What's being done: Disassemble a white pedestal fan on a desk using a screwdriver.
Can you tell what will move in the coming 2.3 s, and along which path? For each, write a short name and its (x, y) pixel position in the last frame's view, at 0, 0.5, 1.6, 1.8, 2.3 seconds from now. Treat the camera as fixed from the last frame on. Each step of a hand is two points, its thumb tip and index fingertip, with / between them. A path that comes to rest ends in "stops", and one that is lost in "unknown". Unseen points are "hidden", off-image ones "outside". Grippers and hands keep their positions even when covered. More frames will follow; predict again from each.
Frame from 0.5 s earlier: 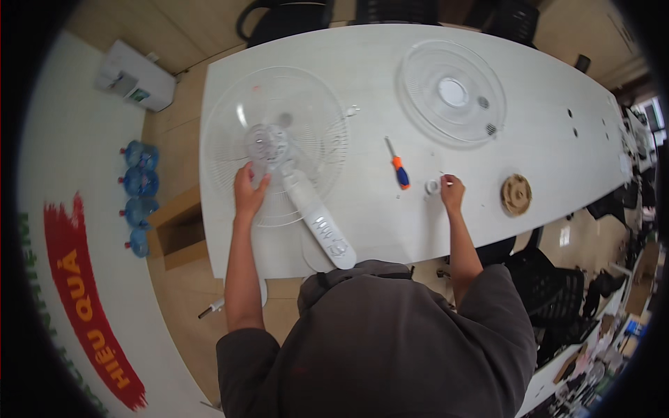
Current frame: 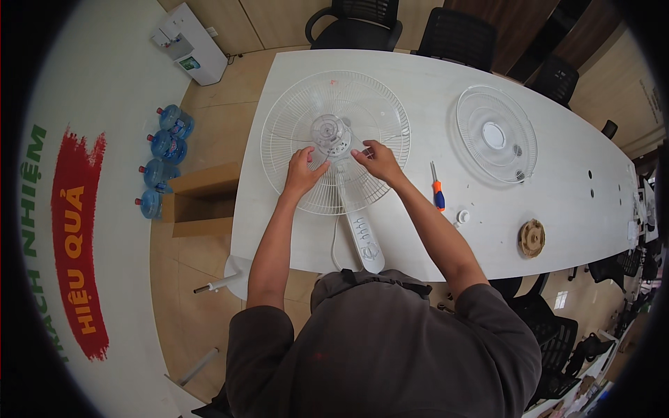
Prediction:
clear plastic fan blade: (329, 131) (336, 129) (509, 137) (503, 135) (490, 133)
left hand: (327, 164)/(312, 149) (277, 173)/(277, 172) (261, 177)/(271, 179) (260, 177)/(269, 179) (253, 183)/(262, 183)
right hand: (360, 150)/(368, 143) (358, 153)/(354, 154) (504, 156)/(502, 153) (501, 157)/(498, 154) (496, 149)/(503, 152)

